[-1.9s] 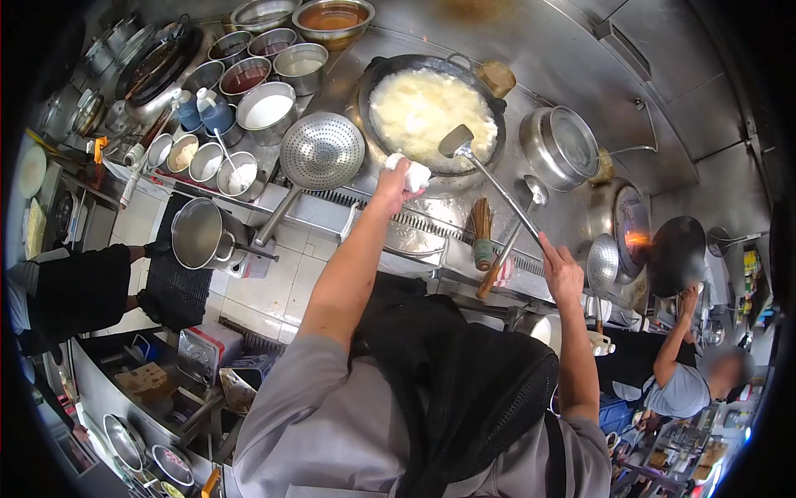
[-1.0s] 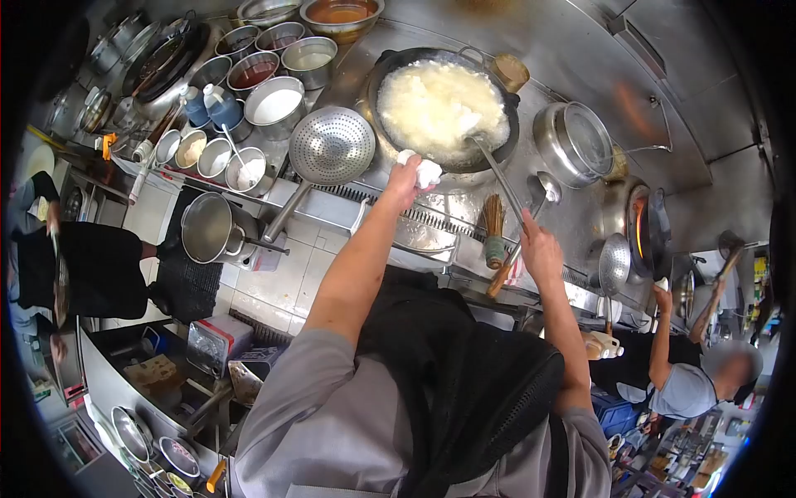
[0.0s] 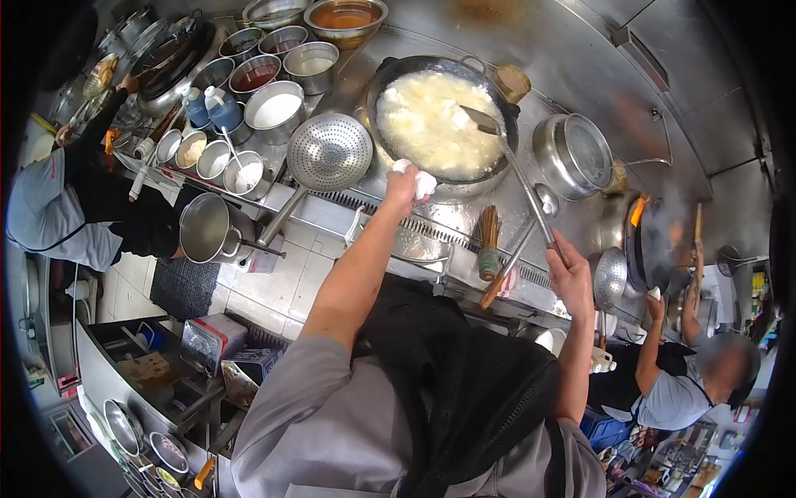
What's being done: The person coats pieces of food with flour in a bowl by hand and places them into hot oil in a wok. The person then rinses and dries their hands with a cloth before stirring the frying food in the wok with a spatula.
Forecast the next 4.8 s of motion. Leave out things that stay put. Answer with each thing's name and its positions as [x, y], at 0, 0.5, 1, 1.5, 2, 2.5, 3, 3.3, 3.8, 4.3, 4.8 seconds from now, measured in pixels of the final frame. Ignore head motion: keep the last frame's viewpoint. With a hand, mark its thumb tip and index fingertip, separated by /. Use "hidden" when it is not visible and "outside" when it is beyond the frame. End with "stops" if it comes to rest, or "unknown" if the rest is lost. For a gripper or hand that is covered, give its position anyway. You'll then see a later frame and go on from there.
long-handled metal spatula: [517, 169] [498, 166] [499, 147] [490, 140] [495, 168] [485, 181] [470, 168] [473, 182] [531, 168] [504, 144] [474, 140]
right hand: [549, 253]/[552, 236] [517, 225]/[524, 210] [513, 204]/[514, 196] [498, 190]/[501, 184] [516, 246]/[524, 228] [522, 271]/[527, 252] [493, 239]/[499, 218] [510, 260]/[514, 234] [547, 237]/[552, 225] [521, 163]/[518, 168] [493, 167]/[486, 167]

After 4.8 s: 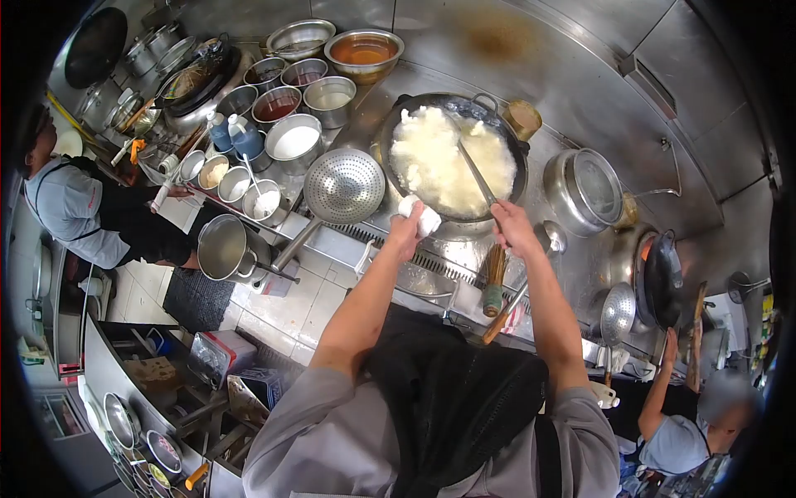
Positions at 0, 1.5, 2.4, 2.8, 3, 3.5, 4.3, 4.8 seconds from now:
long-handled metal spatula: [479, 179] [524, 257] [482, 196] [507, 210] [514, 205] [480, 167] [455, 189] [472, 192]
right hand: [495, 206]/[490, 206] [566, 321]/[569, 297] [496, 244]/[502, 227] [531, 274]/[538, 257] [537, 274]/[544, 255] [496, 216]/[503, 200] [487, 254]/[484, 231] [507, 255]/[508, 232]

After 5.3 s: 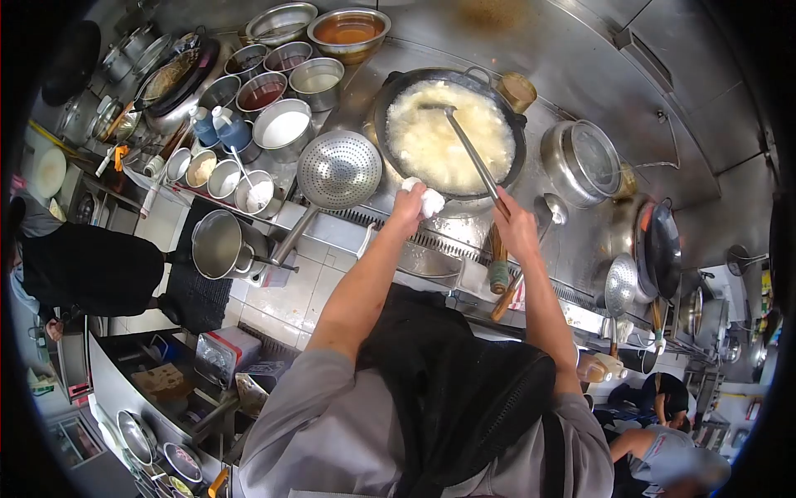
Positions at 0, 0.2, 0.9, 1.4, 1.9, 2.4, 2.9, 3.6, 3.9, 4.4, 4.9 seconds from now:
long-handled metal spatula: [473, 153] [485, 139] [497, 159] [468, 176] [502, 212] [563, 218] [573, 209] [514, 168] [498, 154] [480, 170] [521, 199]
right hand: [498, 209]/[502, 189] [510, 203]/[515, 185] [509, 219]/[516, 204] [495, 242]/[499, 219] [529, 284]/[535, 261] [604, 282]/[603, 256] [612, 260]/[610, 239] [538, 216]/[538, 197] [521, 200]/[520, 180] [511, 220]/[510, 199] [567, 251]/[564, 233]

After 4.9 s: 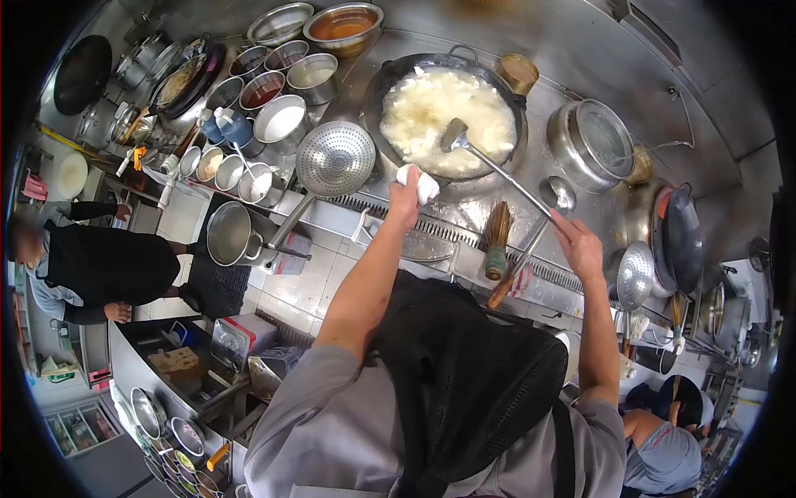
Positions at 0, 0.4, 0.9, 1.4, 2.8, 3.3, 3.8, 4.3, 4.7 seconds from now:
long-handled metal spatula: [506, 177] [516, 131] [472, 141] [501, 172] [478, 146] [510, 137] [504, 144] [469, 134] [458, 142]
right hand: [560, 233]/[554, 213] [549, 199]/[553, 177] [506, 199]/[504, 176] [545, 240]/[544, 215] [500, 194]/[503, 176] [547, 206]/[547, 192] [522, 163]/[517, 167] [490, 155]/[486, 163] [484, 203]/[490, 186]

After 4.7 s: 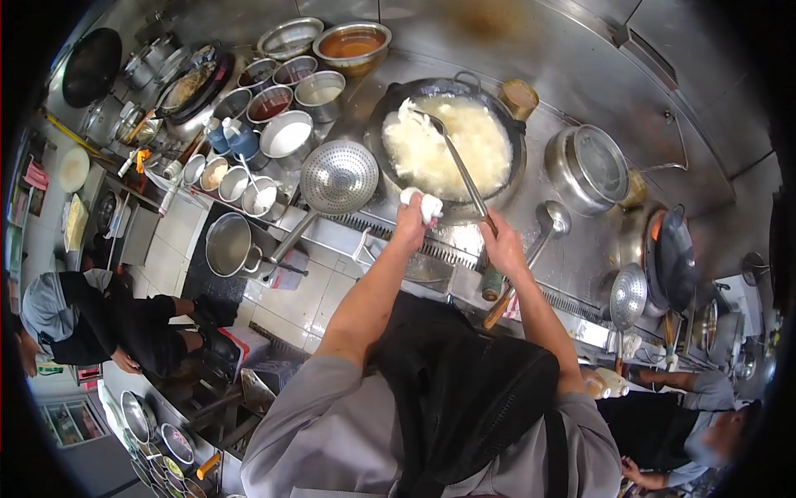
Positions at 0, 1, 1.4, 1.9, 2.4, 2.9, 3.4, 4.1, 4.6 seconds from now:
long-handled metal spatula: [461, 167] [460, 204] [497, 214] [494, 202] [465, 217] [523, 231] [493, 204] [530, 165] [489, 170]
right hand: [485, 227]/[491, 210] [512, 272]/[507, 246] [544, 288]/[544, 260] [524, 268]/[531, 247] [485, 278]/[494, 260] [558, 298]/[561, 274] [510, 263]/[515, 242] [541, 214]/[547, 203] [506, 186]/[506, 197]

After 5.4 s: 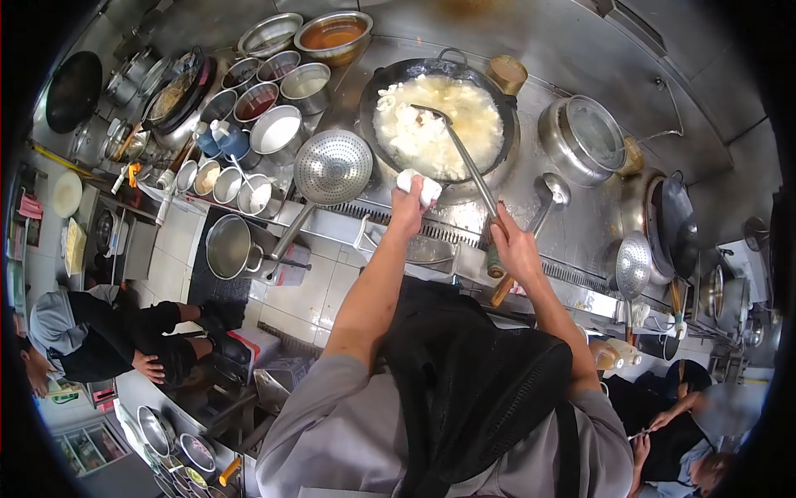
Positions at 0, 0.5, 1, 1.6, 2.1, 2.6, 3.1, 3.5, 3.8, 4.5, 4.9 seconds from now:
long-handled metal spatula: [470, 166] [483, 189] [481, 171] [468, 153] [462, 164] [451, 115] [484, 161] [541, 183] [537, 194] [514, 156] [515, 139]
right hand: [496, 230]/[501, 208] [525, 262]/[529, 237] [525, 229]/[527, 209] [499, 207]/[504, 190] [500, 217]/[504, 201] [485, 162]/[484, 140] [531, 222]/[527, 201] [585, 249]/[585, 226] [589, 251]/[587, 228] [541, 215]/[541, 203] [533, 173]/[528, 169]

